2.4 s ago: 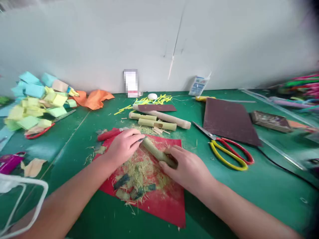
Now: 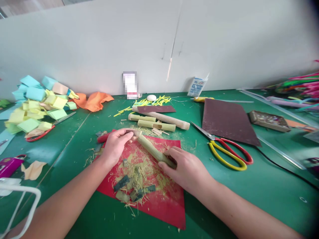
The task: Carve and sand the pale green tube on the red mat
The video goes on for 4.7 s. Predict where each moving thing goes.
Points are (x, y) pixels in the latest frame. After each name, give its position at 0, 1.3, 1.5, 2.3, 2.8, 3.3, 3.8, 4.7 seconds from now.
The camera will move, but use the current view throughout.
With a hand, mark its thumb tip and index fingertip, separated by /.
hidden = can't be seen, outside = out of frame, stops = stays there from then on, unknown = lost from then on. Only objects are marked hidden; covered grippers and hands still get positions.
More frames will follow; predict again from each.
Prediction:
small dark sandpaper piece: (136, 135) (140, 143) (146, 142) (151, 149) (152, 149) (140, 137) (140, 134) (146, 139)
left hand: (133, 132)/(136, 132) (144, 142)/(147, 139) (147, 145)/(150, 145) (149, 150)/(152, 149) (151, 151)/(154, 151) (143, 141)/(145, 142) (139, 134)/(141, 136) (147, 146)/(152, 143)

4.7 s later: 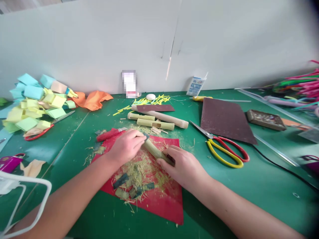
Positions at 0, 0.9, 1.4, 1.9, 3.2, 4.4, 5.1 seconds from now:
pale green bamboo tube: (154, 150) (158, 154) (153, 150) (154, 152) (158, 155) (153, 151) (153, 150)
small dark sandpaper piece: (146, 137) (154, 145) (145, 137) (151, 143) (155, 151) (137, 135) (137, 138)
left hand: (146, 144)/(151, 142) (149, 148)/(153, 146) (147, 144)/(151, 142) (146, 146)/(152, 142) (147, 150)/(154, 147) (133, 129)/(132, 137) (139, 134)/(139, 136)

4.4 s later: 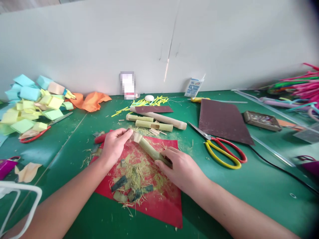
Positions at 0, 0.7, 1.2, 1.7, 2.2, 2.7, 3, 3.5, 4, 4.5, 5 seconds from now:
small dark sandpaper piece: (136, 137) (136, 140) (138, 139) (136, 138) (135, 137) (135, 138) (152, 155) (145, 153) (131, 139) (129, 136) (140, 139)
left hand: (132, 131)/(130, 138) (137, 135)/(138, 137) (136, 135)/(135, 137) (137, 138)/(137, 138) (132, 133)/(133, 135) (138, 140)/(143, 138) (150, 153)/(157, 150) (145, 153)/(157, 149) (138, 141)/(138, 138) (131, 137)/(134, 132) (133, 142)/(142, 139)

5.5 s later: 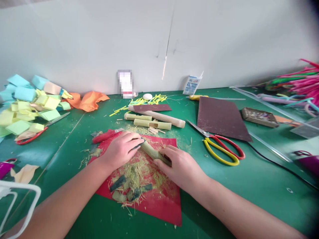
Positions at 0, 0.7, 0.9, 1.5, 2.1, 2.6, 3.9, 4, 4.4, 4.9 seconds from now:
pale green bamboo tube: (151, 151) (151, 151) (150, 150) (150, 150) (152, 153) (150, 149) (150, 152) (150, 152) (154, 155) (154, 156)
small dark sandpaper piece: (138, 145) (144, 143) (138, 138) (141, 140) (148, 148) (141, 144) (145, 146) (144, 146) (150, 155) (150, 155)
left hand: (139, 145)/(145, 142) (141, 147)/(144, 147) (139, 145)/(143, 145) (142, 143)/(145, 143) (144, 148)/(147, 148) (143, 145)/(145, 146) (147, 149)/(149, 151) (146, 149)/(147, 151) (146, 152)/(149, 153) (146, 149)/(149, 150)

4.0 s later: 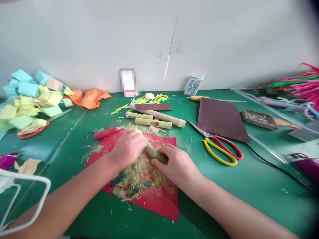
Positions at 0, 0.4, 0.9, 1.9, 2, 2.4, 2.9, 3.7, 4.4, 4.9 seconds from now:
pale green bamboo tube: (151, 150) (155, 153) (155, 154) (150, 148) (150, 148) (155, 155) (148, 147) (148, 147) (155, 154) (150, 147)
small dark sandpaper piece: (145, 144) (151, 153) (151, 153) (144, 142) (139, 136) (152, 152) (139, 138) (139, 136) (153, 152) (138, 140)
left hand: (147, 147)/(148, 150) (147, 150)/(150, 152) (147, 147)/(150, 148) (145, 146)/(148, 146) (144, 143)/(146, 144) (145, 146)/(148, 148) (144, 143)/(147, 145) (144, 143)/(146, 146) (148, 150)/(152, 150) (141, 139)/(145, 137)

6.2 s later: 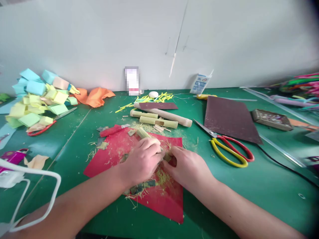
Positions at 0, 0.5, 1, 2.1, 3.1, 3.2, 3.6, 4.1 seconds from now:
pale green bamboo tube: (145, 136) (153, 145) (156, 147) (154, 145) (148, 136) (156, 149) (159, 154) (154, 145)
small dark sandpaper piece: (162, 153) (143, 134) (159, 155) (150, 137) (164, 159) (155, 141) (159, 151) (148, 134)
left hand: (156, 151)/(160, 149) (149, 141)/(151, 141) (153, 150)/(157, 147) (152, 146)/(156, 145) (158, 156)/(163, 155) (156, 151)/(161, 152) (154, 146)/(158, 147) (150, 141)/(155, 142)

